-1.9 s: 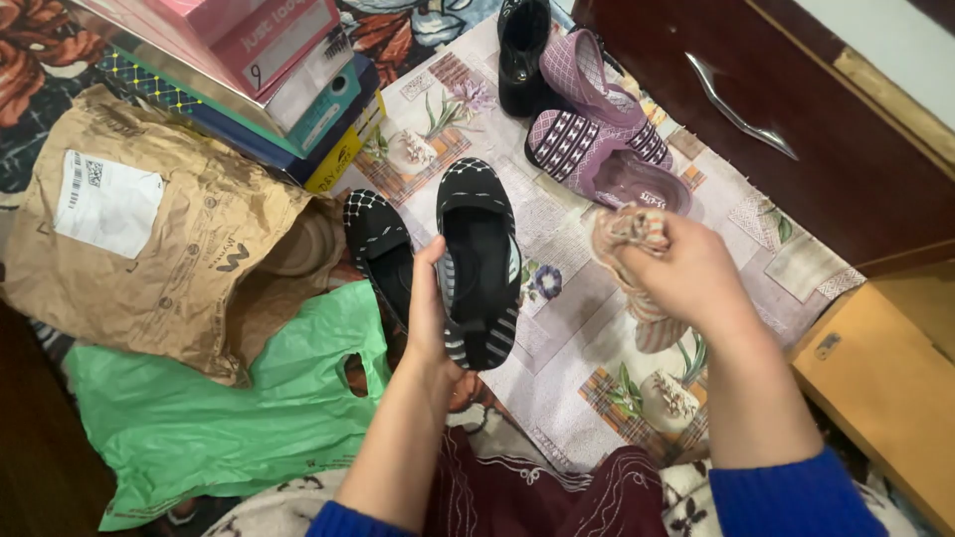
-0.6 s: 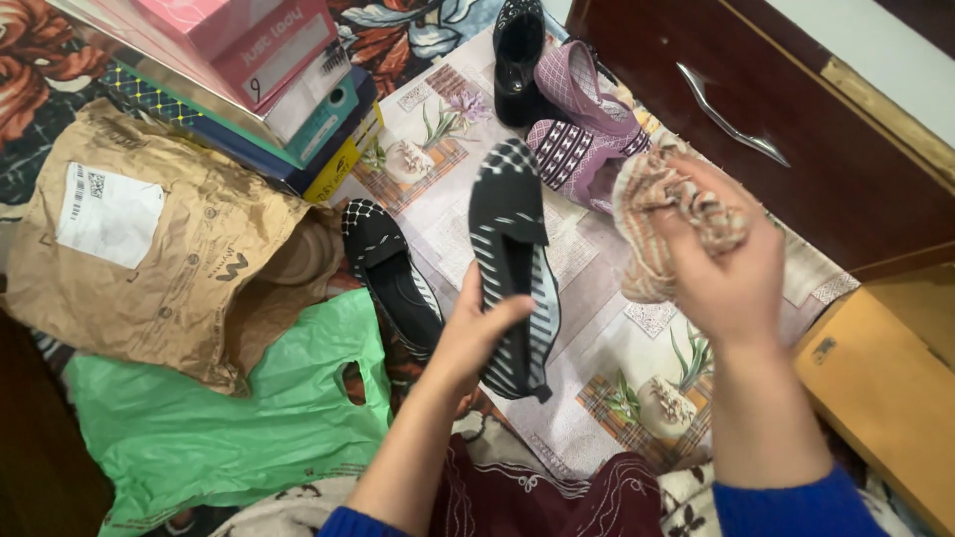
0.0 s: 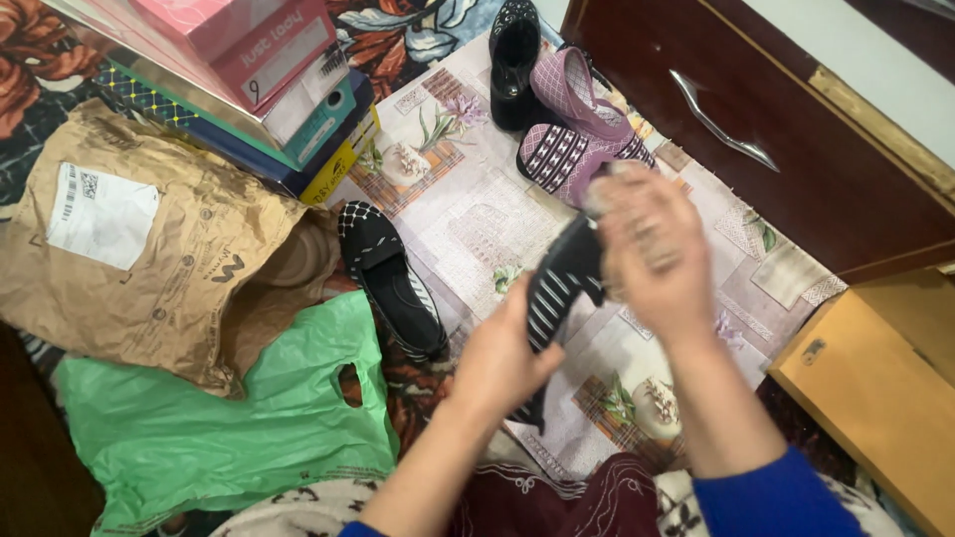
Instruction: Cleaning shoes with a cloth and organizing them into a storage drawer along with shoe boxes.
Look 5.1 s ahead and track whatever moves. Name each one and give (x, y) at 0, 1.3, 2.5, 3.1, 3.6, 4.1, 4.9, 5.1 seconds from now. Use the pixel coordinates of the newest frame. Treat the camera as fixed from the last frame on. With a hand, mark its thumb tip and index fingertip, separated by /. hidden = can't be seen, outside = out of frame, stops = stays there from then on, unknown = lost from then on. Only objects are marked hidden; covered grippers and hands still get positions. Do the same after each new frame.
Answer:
black slip-on shoe with white stripes: (555, 298) (556, 303) (513, 285) (510, 285) (480, 270) (477, 271) (516, 282) (549, 306)
orange and white striped cloth: (639, 224) (635, 251) (572, 295) (568, 289) (530, 322) (530, 326) (571, 277) (622, 258)
left hand: (561, 350)/(534, 275) (550, 345)/(537, 276) (515, 331)/(527, 311) (526, 332)/(537, 316) (509, 292)/(509, 285) (490, 286)/(500, 287) (541, 316)/(541, 300) (547, 343)/(552, 315)
right hand: (595, 215)/(620, 174) (649, 196)/(635, 190) (560, 258)/(561, 246) (548, 242)/(550, 249) (517, 296)/(508, 271) (517, 290)/(508, 273) (549, 245)/(547, 252) (623, 219)/(620, 218)

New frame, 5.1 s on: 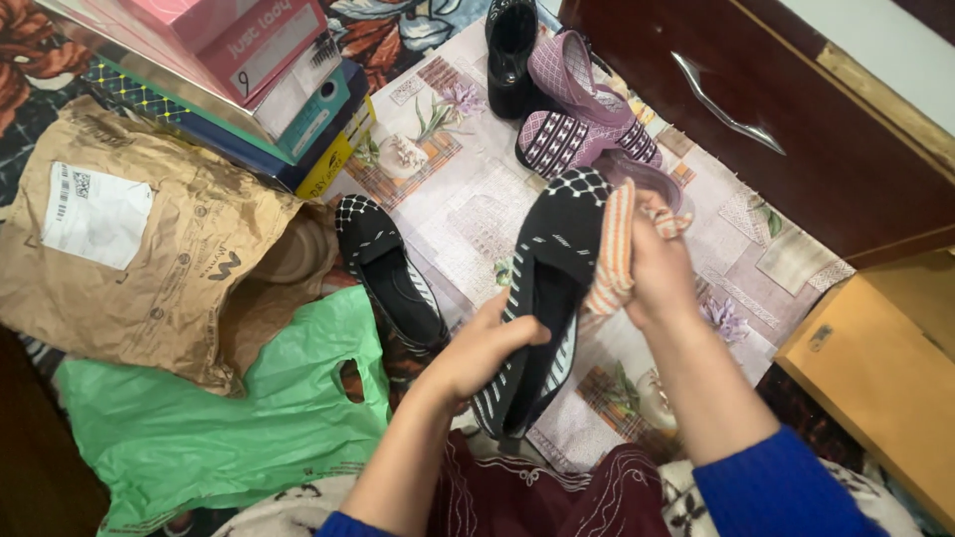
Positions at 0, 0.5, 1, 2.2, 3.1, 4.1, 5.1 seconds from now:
black slip-on shoe with white stripes: (546, 298) (522, 283) (482, 266) (437, 259) (555, 309) (526, 322) (555, 314)
orange and white striped cloth: (621, 248) (582, 266) (532, 323) (492, 339) (635, 239) (547, 271) (635, 257)
left hand: (545, 336)/(550, 307) (530, 320)/(538, 300) (504, 291)/(505, 284) (450, 276)/(451, 270) (559, 357)/(557, 305) (549, 342)/(529, 311) (558, 354)/(527, 305)
right hand: (621, 208)/(617, 207) (583, 221)/(576, 225) (517, 286)/(505, 273) (476, 312)/(477, 304) (653, 189)/(633, 195) (515, 270)/(528, 262) (603, 218)/(617, 205)

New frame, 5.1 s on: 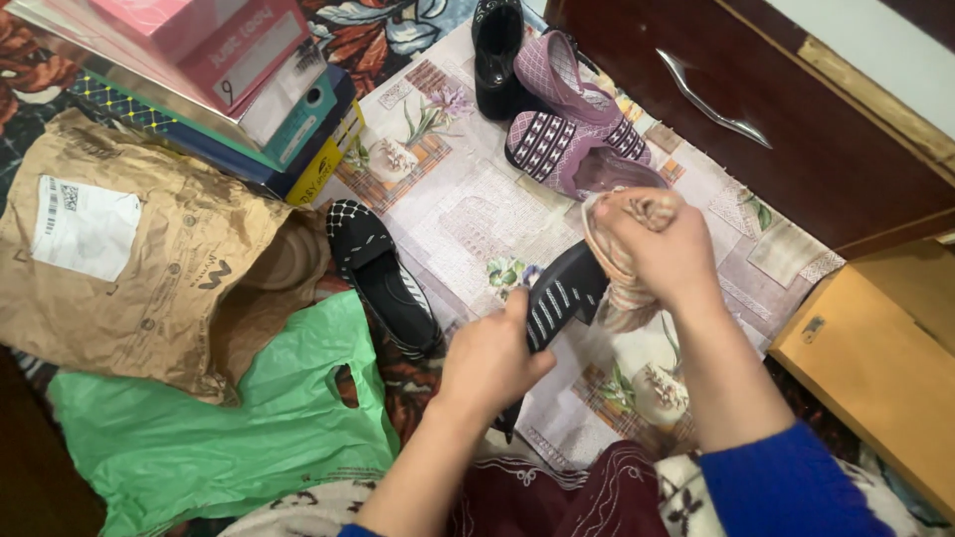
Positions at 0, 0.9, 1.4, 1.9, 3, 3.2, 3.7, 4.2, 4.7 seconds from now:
black slip-on shoe with white stripes: (549, 313) (518, 317) (521, 301) (536, 300) (507, 310) (535, 301) (517, 310) (503, 316) (523, 309)
orange and white striped cloth: (627, 254) (521, 296) (577, 239) (616, 243) (522, 280) (619, 250) (548, 268) (518, 291) (575, 245)
left hand: (552, 353)/(521, 305) (516, 334)/(492, 297) (523, 334)/(496, 279) (544, 334)/(509, 279) (524, 333)/(493, 293) (547, 338)/(512, 283) (533, 333)/(499, 280) (517, 333)/(489, 299) (538, 344)/(502, 289)
right hand: (594, 216)/(608, 203) (503, 301)/(496, 280) (550, 228)/(554, 213) (587, 209)/(595, 192) (505, 281)/(501, 260) (601, 196)/(607, 187) (526, 263)/(527, 239) (492, 290)/(494, 269) (553, 235)/(558, 222)

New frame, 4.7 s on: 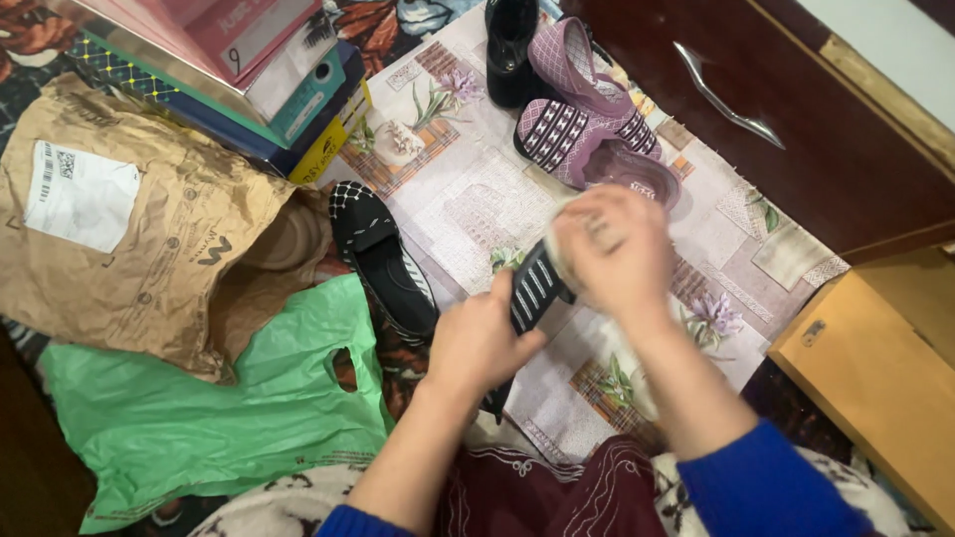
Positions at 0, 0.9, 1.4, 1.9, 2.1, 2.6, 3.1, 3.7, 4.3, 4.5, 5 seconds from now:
black slip-on shoe with white stripes: (528, 298) (480, 244) (401, 244) (432, 266) (372, 273) (459, 243) (424, 239) (363, 241) (451, 224) (357, 217) (518, 242)
orange and white striped cloth: (585, 236) (499, 332) (496, 293) (541, 299) (492, 320) (567, 295) (533, 318) (501, 324) (537, 292) (504, 327) (581, 265)
left hand: (542, 334)/(508, 277) (453, 242)/(453, 243) (434, 236)/(469, 234) (461, 247)/(486, 260) (404, 251)/(429, 259) (522, 261)/(505, 258) (478, 246)/(484, 266) (408, 234)/(418, 247) (514, 250)/(504, 250) (423, 237)/(422, 241) (556, 297)/(538, 280)
right hand: (563, 225)/(569, 212) (493, 349)/(499, 337) (480, 290)/(486, 285) (510, 260)/(511, 256) (461, 314)/(482, 299) (525, 253)/(531, 252) (510, 269)/(520, 275) (514, 275)/(516, 272) (498, 269)/(503, 262) (492, 279)/(493, 284) (549, 220)/(553, 250)

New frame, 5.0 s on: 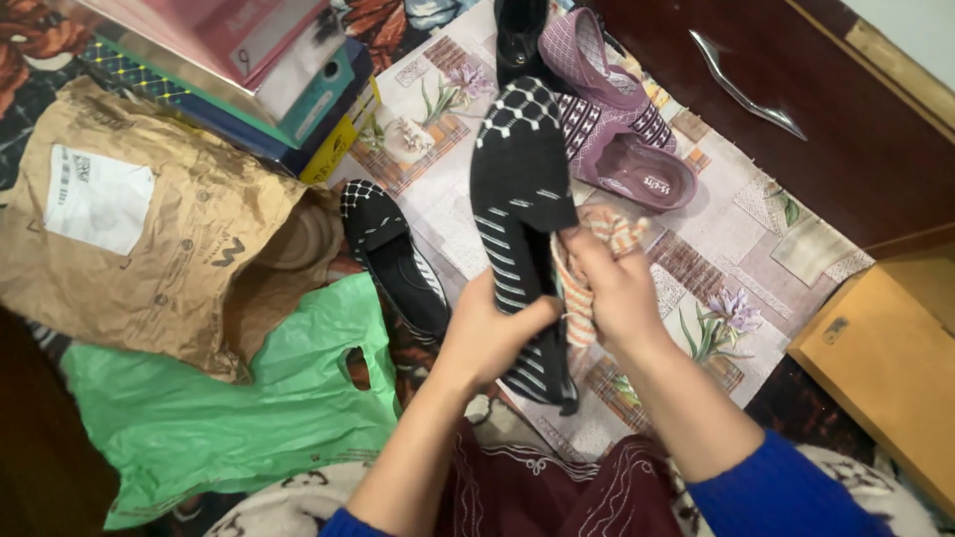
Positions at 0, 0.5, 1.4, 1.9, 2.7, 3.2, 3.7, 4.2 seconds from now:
black slip-on shoe with white stripes: (525, 242) (454, 222) (552, 260) (434, 221) (451, 226) (510, 239) (453, 221) (454, 224)
orange and white striped cloth: (589, 265) (533, 320) (619, 251) (531, 323) (536, 321) (574, 275) (532, 321) (533, 321)
left hand: (563, 298)/(545, 279) (492, 271)/(472, 225) (558, 316)/(550, 248) (465, 249)/(458, 231) (476, 250)/(472, 241) (526, 279)/(514, 263) (480, 249)/(469, 245) (479, 251)/(471, 246)
right hand: (556, 220)/(560, 251) (515, 271)/(508, 265) (620, 212)/(615, 235) (507, 294)/(505, 276) (515, 285)/(515, 270) (554, 236)/(555, 247) (498, 296)/(515, 280) (494, 294)/(516, 280)

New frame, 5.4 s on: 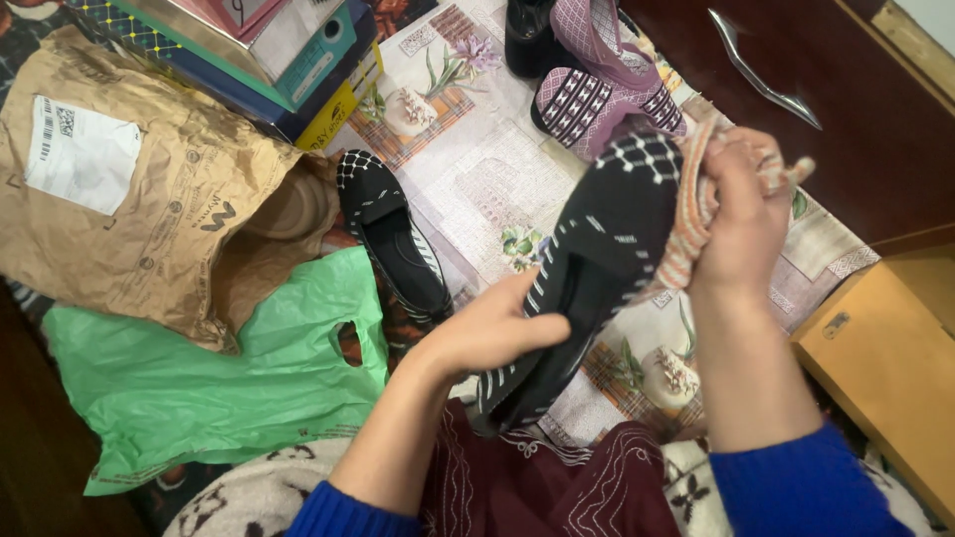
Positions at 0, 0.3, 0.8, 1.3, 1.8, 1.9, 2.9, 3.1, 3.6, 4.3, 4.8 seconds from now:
black slip-on shoe with white stripes: (585, 280) (577, 273) (491, 215) (563, 264) (493, 220) (471, 217) (483, 213) (536, 233) (501, 270) (479, 230) (532, 286)
orange and white striped cloth: (698, 201) (679, 210) (537, 301) (645, 227) (547, 296) (533, 310) (536, 302) (603, 250) (607, 256) (527, 293) (555, 256)
left hand: (557, 331)/(564, 316) (565, 328)/(567, 297) (502, 244)/(505, 236) (559, 310)/(558, 287) (513, 250)/(501, 241) (495, 240)/(486, 239) (508, 240)/(495, 231) (540, 274)/(539, 242) (484, 236)/(510, 246) (480, 218)/(503, 221) (517, 268)/(546, 293)
right hand: (715, 148)/(720, 161) (673, 167)/(686, 164) (535, 242)/(528, 241) (636, 162)/(636, 165) (537, 230)/(531, 230) (513, 244)/(504, 244) (522, 240)/(516, 236) (616, 195)/(590, 206) (649, 187)/(616, 190) (508, 273)/(512, 253) (522, 257)/(527, 225)

